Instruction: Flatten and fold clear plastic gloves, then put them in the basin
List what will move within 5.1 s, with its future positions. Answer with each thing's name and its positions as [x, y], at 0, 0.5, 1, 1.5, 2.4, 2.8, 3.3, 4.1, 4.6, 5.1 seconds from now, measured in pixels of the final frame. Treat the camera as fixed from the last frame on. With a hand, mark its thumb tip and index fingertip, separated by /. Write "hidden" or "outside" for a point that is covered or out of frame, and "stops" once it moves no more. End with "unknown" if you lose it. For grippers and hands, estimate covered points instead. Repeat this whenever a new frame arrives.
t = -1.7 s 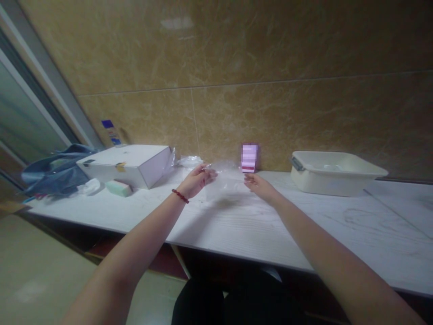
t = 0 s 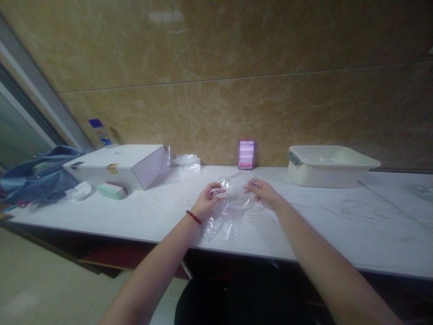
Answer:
clear plastic glove: [229, 206] [226, 204] [229, 200] [232, 192] [250, 169] [257, 177] [265, 184] [258, 155] [259, 183] [257, 201]
left hand: [223, 198]/[220, 187] [221, 193]/[217, 186] [222, 181]/[221, 180] [210, 170]/[208, 170] [237, 155]/[235, 148] [246, 162]/[251, 166] [248, 165]/[251, 163] [247, 144]/[245, 135] [249, 185]/[251, 184] [247, 220]/[248, 221]
right hand: [247, 186]/[248, 186] [250, 184]/[248, 184] [252, 182]/[251, 182] [252, 173]/[252, 173] [263, 145]/[261, 146] [262, 149]/[260, 151] [265, 151]/[263, 153] [271, 139]/[267, 139] [278, 185]/[264, 181] [272, 224]/[263, 221]

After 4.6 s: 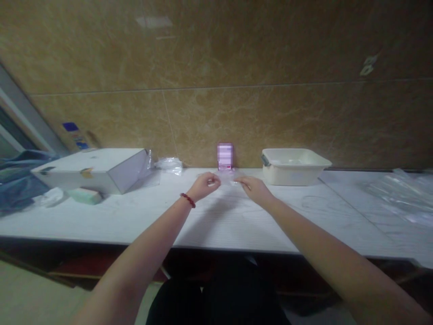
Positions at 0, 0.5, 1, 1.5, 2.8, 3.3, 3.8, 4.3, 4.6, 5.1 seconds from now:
clear plastic glove: [227, 183] [227, 200] [224, 200] [223, 202] [221, 202] [221, 198] [213, 201] stops
left hand: [219, 185]/[221, 184] [217, 218]/[219, 219] [249, 230]/[246, 214] [256, 241]/[252, 219] [226, 201]/[229, 192] [211, 181]/[212, 176] [201, 195]/[196, 195] [196, 190]/[195, 187] [201, 194]/[196, 197] [210, 195]/[207, 189]
right hand: [243, 185]/[232, 181] [239, 219]/[232, 218] [242, 187]/[235, 186] [230, 197]/[224, 189] [220, 219]/[222, 205] unknown

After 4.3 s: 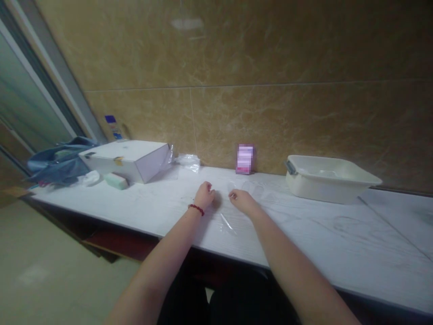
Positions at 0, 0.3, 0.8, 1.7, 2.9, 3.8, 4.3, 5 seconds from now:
clear plastic glove: [227, 204] [227, 206] [227, 204] [232, 205] [239, 206] [240, 208] [239, 208] [243, 206]
left hand: [212, 191]/[211, 188] [216, 196]/[211, 197] [226, 198]/[223, 191] [225, 212]/[222, 202] [230, 202]/[233, 197] unknown
right hand: [232, 199]/[229, 198] [235, 201]/[233, 203] [232, 198]/[231, 190] [240, 200]/[235, 200] [247, 202]/[240, 204] [250, 199]/[244, 198] [245, 207]/[242, 202] [274, 197]/[278, 201]

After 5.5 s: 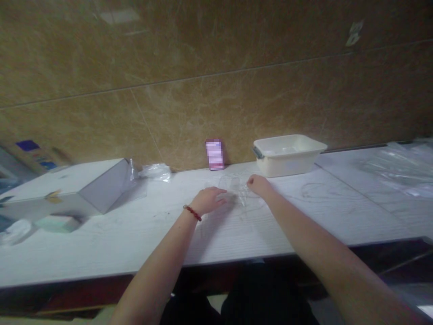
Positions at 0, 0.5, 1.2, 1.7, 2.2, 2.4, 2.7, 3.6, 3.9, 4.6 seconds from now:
left hand: [227, 200]/[228, 192] [242, 206]/[241, 197] [231, 180]/[232, 178] [226, 190]/[228, 186] [226, 192]/[226, 187] [226, 192]/[226, 187] [225, 192]/[226, 187] [226, 194]/[224, 196] [225, 193]/[223, 188] [231, 199]/[234, 194]
right hand: [250, 183]/[249, 184] [246, 188]/[246, 181] [236, 191]/[235, 183] [244, 194]/[241, 190] [243, 199]/[239, 192] [242, 197]/[239, 189] [243, 197]/[238, 191] [243, 191]/[238, 189] [242, 197]/[238, 191] [246, 202]/[239, 191]

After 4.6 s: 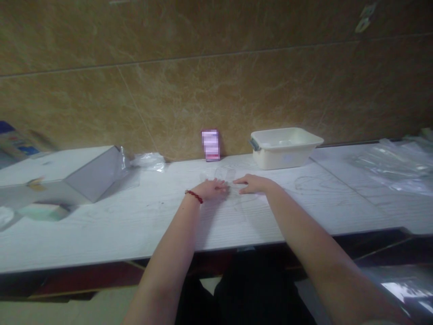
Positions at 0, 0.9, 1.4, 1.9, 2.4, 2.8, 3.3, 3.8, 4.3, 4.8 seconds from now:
clear plastic glove: [231, 190] [219, 199] [217, 193] [217, 192] [219, 203] [223, 211] [221, 196] [222, 203] [221, 206] [222, 196]
left hand: [225, 190]/[228, 186] [197, 228]/[205, 225] [197, 212]/[203, 207] [199, 212]/[204, 210] [209, 229]/[214, 214] [209, 228]/[218, 227] [210, 200]/[211, 198] [208, 212]/[208, 209] [207, 206]/[205, 212] [208, 196]/[202, 189]
right hand: [240, 194]/[234, 182] [244, 219]/[237, 212] [241, 229]/[231, 197] [234, 203]/[223, 200] [240, 222]/[225, 218] [243, 220]/[229, 218] [234, 206]/[235, 203] [238, 210]/[238, 211] [236, 201]/[238, 204] [236, 191]/[239, 191]

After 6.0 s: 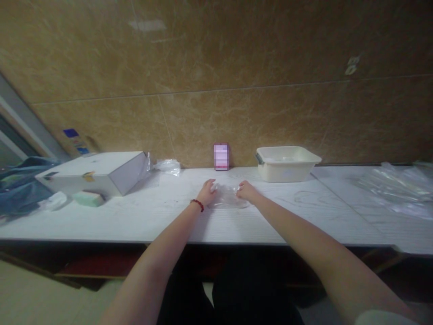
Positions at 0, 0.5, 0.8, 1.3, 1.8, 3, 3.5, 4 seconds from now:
left hand: [216, 191]/[216, 181] [211, 202]/[206, 195] [213, 202]/[206, 195] [209, 202]/[208, 194] [214, 195]/[213, 190] [216, 189]/[216, 184] [224, 191]/[227, 186] [235, 207]/[235, 197]

